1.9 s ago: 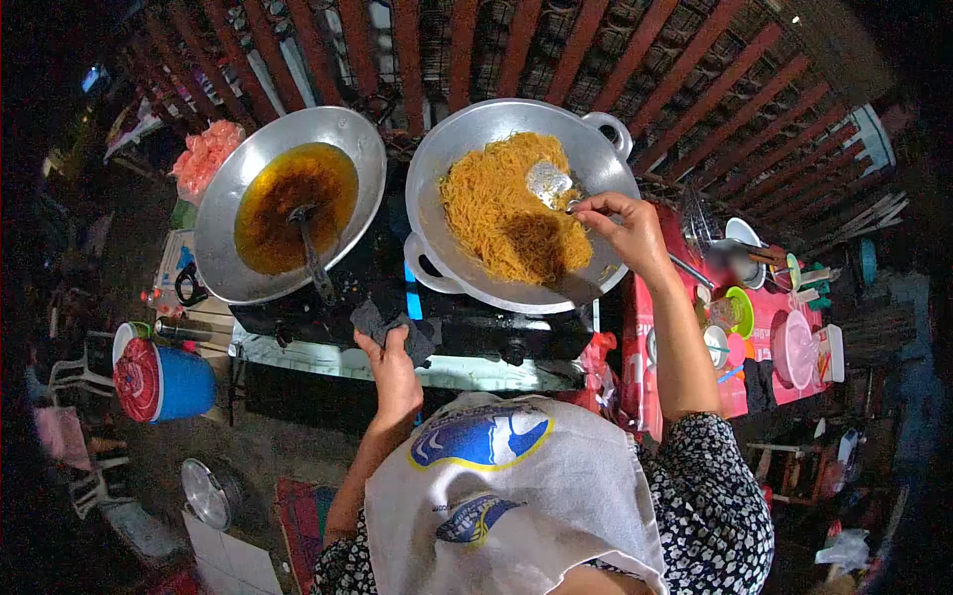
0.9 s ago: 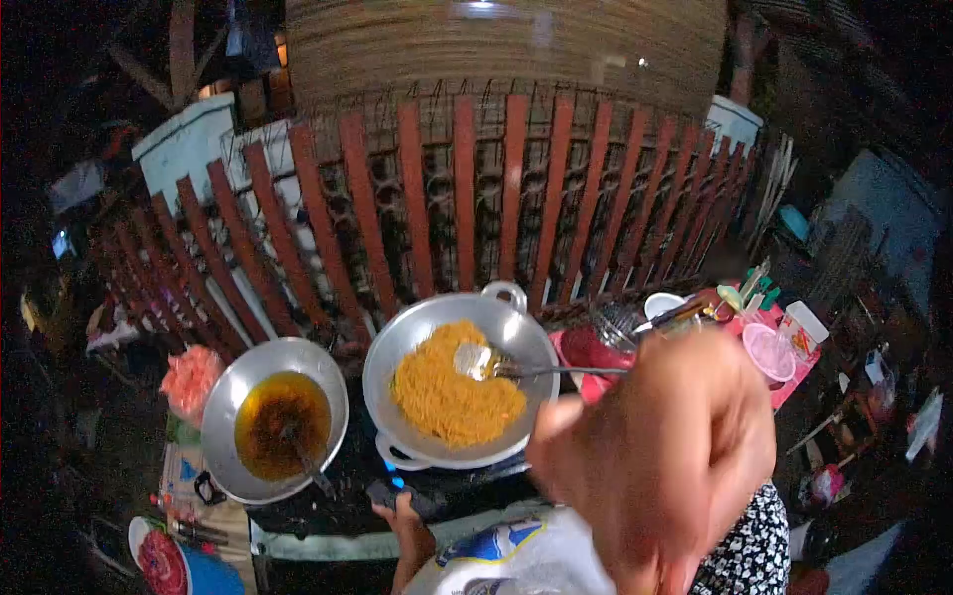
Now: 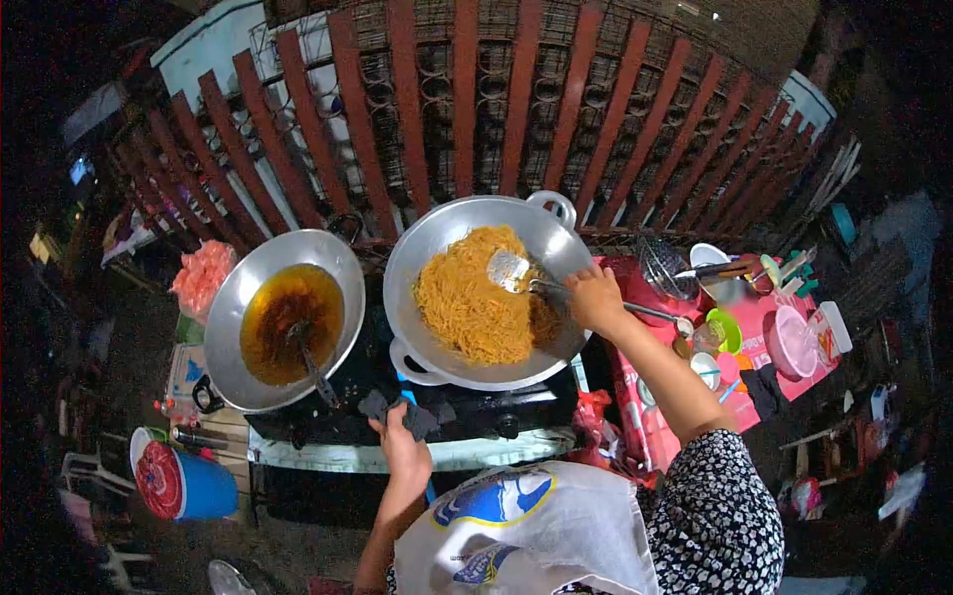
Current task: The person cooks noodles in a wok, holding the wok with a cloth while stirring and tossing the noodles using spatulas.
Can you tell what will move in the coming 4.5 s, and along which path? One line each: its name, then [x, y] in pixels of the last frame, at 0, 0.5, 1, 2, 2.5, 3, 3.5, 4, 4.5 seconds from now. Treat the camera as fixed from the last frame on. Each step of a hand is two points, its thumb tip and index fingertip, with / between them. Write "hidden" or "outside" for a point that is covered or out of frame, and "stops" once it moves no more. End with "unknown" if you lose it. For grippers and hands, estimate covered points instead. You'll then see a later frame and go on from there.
dark grey cloth: [399, 414] [406, 379] [411, 380] stops
long-handled metal spatula: [581, 296] [569, 291] [605, 252] [622, 241] [587, 256] [610, 207] [590, 231] [556, 242] [577, 214]
left hand: [400, 406]/[380, 396] [409, 368]/[394, 367] [415, 374]/[389, 380] [429, 371]/[401, 371] stops
right hand: [571, 298]/[568, 284] [582, 282]/[576, 273] [603, 248]/[608, 247] [589, 253]/[593, 247] [569, 258]/[567, 253] [586, 212]/[591, 209] [566, 238]/[567, 230] [522, 261]/[521, 257] [548, 229]/[548, 223]

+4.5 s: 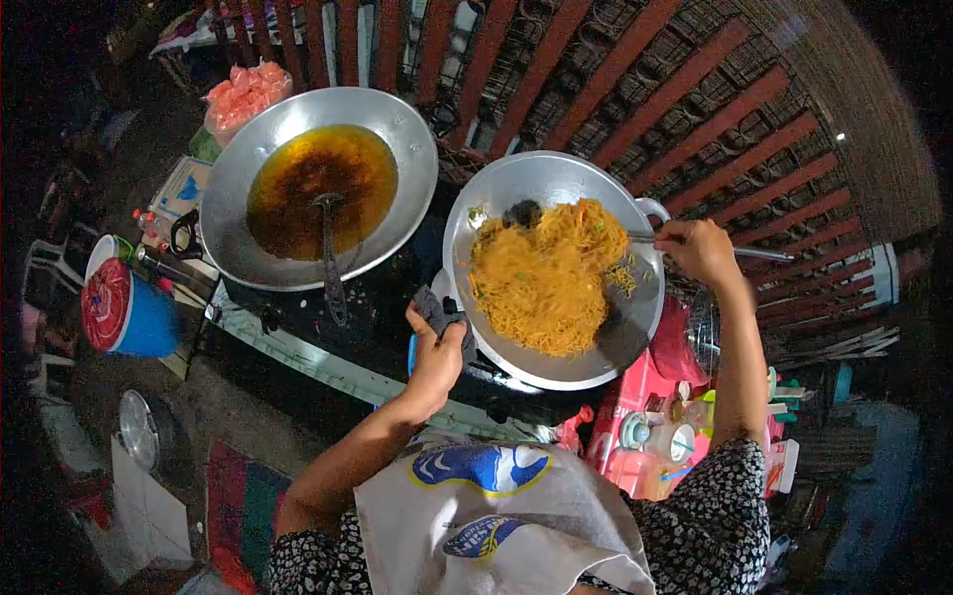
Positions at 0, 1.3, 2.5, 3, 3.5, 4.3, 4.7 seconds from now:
long-handled metal spatula: [670, 241] [660, 250] [667, 265] [587, 327] [636, 320] [683, 274] [577, 324]
left hand: [458, 321]/[424, 295] [459, 322]/[423, 290] [458, 321]/[420, 291] [460, 322]/[419, 291] [461, 321]/[421, 292] [465, 321]/[443, 311] [459, 320]/[445, 305]
right hand: [659, 246]/[660, 239] [677, 257]/[662, 242] [665, 271]/[661, 254] [585, 332]/[582, 325] [631, 314]/[627, 301] [678, 283]/[673, 274] [576, 326]/[573, 314]

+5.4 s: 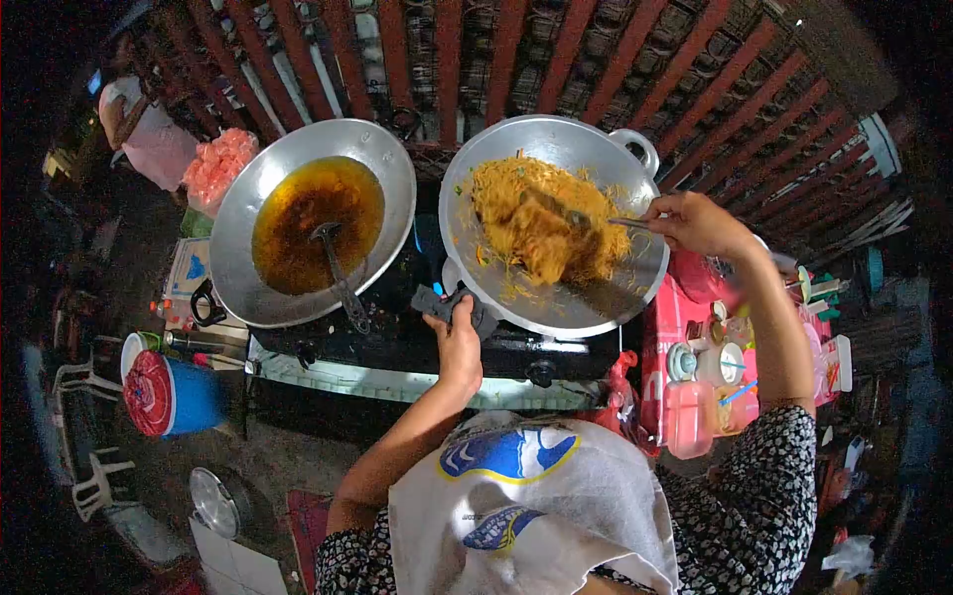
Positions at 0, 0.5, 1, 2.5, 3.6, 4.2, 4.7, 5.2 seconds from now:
dark grey cloth: [453, 309] [455, 305] [451, 299] [451, 298] [435, 326] [414, 390] [380, 450] [426, 457]
long-handled metal spatula: [640, 225] [540, 255] [649, 236] [660, 274] [650, 208] [592, 262] [604, 285] [604, 285]
blue silicone spatula: [436, 289] [436, 289] [436, 289] [436, 289] [436, 289] [436, 289] [439, 294] [487, 384]
left hand: [464, 297]/[434, 307] [467, 291]/[445, 297] [466, 288]/[443, 291] [468, 291]/[429, 286] [441, 320]/[416, 310] [402, 388]/[407, 365] [357, 446]/[366, 425] [424, 471]/[418, 450]
right hand: [655, 229]/[655, 228] [551, 265]/[547, 256] [664, 247]/[659, 239] [616, 264]/[619, 258] [659, 227]/[644, 211] [608, 281]/[602, 265] [429, 356]/[435, 319] [549, 418]/[525, 379]

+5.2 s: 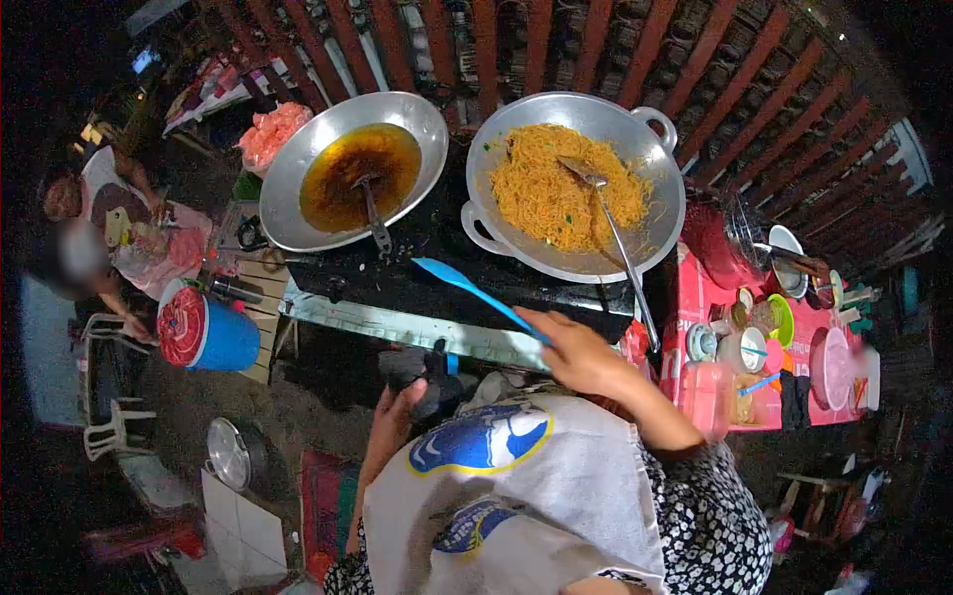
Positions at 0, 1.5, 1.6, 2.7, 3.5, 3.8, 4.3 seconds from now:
dark grey cloth: [424, 378] [415, 338] [420, 335] [616, 350] [475, 300] [473, 293] [474, 290]
long-handled metal spatula: [618, 241] [618, 241] [618, 241] [618, 246] [520, 225] [518, 221] [522, 217]
blue silicone spatula: [484, 297] [599, 248] [569, 241] [646, 197] [595, 267] [607, 268] [664, 232]
left hand: [419, 389]/[419, 373] [426, 344]/[426, 329] [433, 340]/[433, 327] [631, 338]/[653, 316] [480, 269]/[504, 263] [479, 264]/[506, 260] [484, 265]/[512, 257]
right hand: [546, 349]/[524, 305] [665, 268]/[648, 250] [636, 268]/[621, 249] [682, 260]/[677, 245] [662, 311]/[655, 293] [681, 309]/[671, 290] [732, 265]/[723, 253]

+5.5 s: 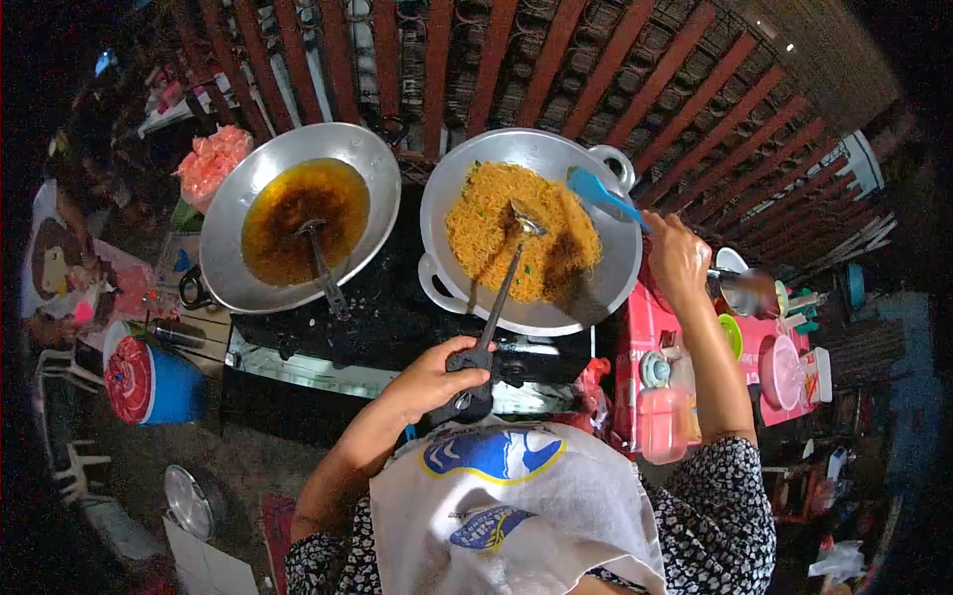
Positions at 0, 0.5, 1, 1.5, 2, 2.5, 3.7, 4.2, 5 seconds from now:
dark grey cloth: [466, 385] [460, 383] [477, 386] [480, 381] [474, 391] [482, 393] [479, 406] [462, 410] [452, 379]
long-handled metal spatula: [503, 290] [499, 281] [506, 307] [514, 309] [517, 307] [511, 324] [540, 314] [521, 312] [493, 310]
blue silicone spatula: [614, 202] [611, 240] [566, 272] [580, 271] [567, 289] [595, 265] [597, 252] [590, 245] [611, 233]
pile of yellow noodles: [520, 231] [532, 237] [533, 240] [533, 242] [541, 242] [523, 252] [564, 250] [560, 247] [513, 264]
left hand: [487, 374]/[493, 348] [469, 351]/[487, 333] [484, 359]/[500, 342] [501, 358]/[509, 337] [500, 366]/[506, 345] [509, 372]/[511, 351] [496, 395]/[503, 363] [477, 403]/[487, 367] [455, 398]/[453, 345]
right hand: [657, 234]/[652, 218] [648, 304]/[650, 277] [604, 333]/[609, 306] [627, 332]/[625, 308] [629, 354]/[622, 329] [643, 325]/[640, 305] [644, 302]/[640, 283] [636, 296]/[636, 278] [654, 294]/[655, 272]

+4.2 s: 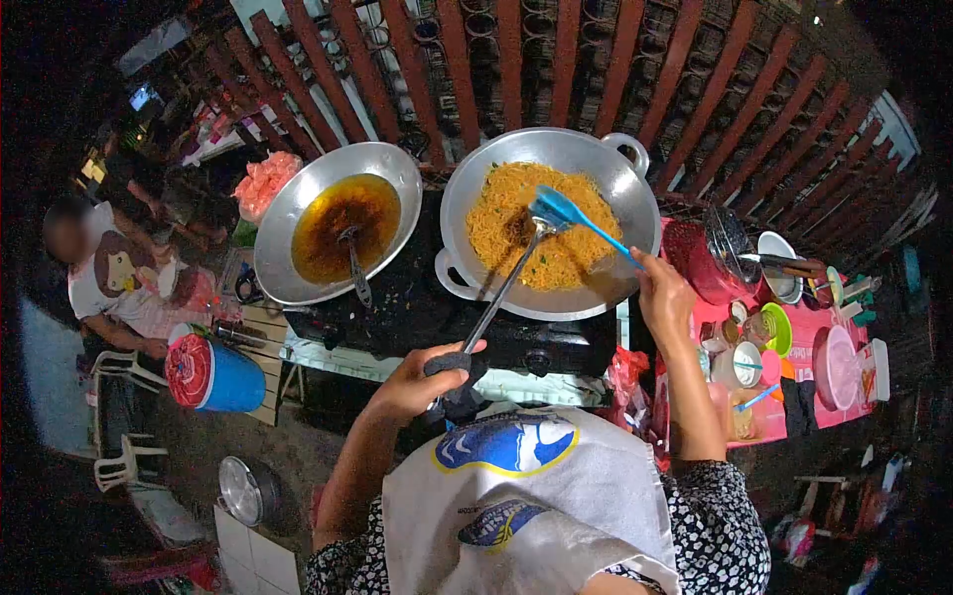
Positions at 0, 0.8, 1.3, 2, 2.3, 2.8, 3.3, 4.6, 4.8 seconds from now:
dark grey cloth: [454, 384] [440, 352] [361, 321] [363, 303] [357, 298] [343, 282] [347, 285] [314, 291] [315, 275]
long-handled metal spatula: [503, 289] [471, 280] [466, 298] [464, 296] [470, 274] [483, 265] [494, 275] [472, 259] [465, 253]
blue silicone spatula: [588, 225] [609, 211] [581, 236] [579, 237] [602, 223] [596, 236] [596, 228] [602, 213] [588, 231]
pile of yellow noodles: [539, 225] [494, 244] [481, 251] [482, 253] [490, 245] [530, 230] [543, 237] stops
left hand: [466, 376]/[482, 344] [441, 368]/[444, 322] [428, 349]/[431, 326] [431, 338]/[427, 322] [427, 322]/[433, 299] [420, 312]/[430, 285] [421, 322]/[435, 295] [388, 320]/[404, 290] [381, 312]/[403, 280]
right hand: [644, 274]/[640, 254] [661, 270]/[659, 246] [655, 274]/[645, 252] [652, 275]/[645, 252] [668, 263]/[661, 237] [664, 271]/[652, 247] [660, 258]/[648, 237] [646, 268]/[645, 255] [628, 288]/[626, 281]

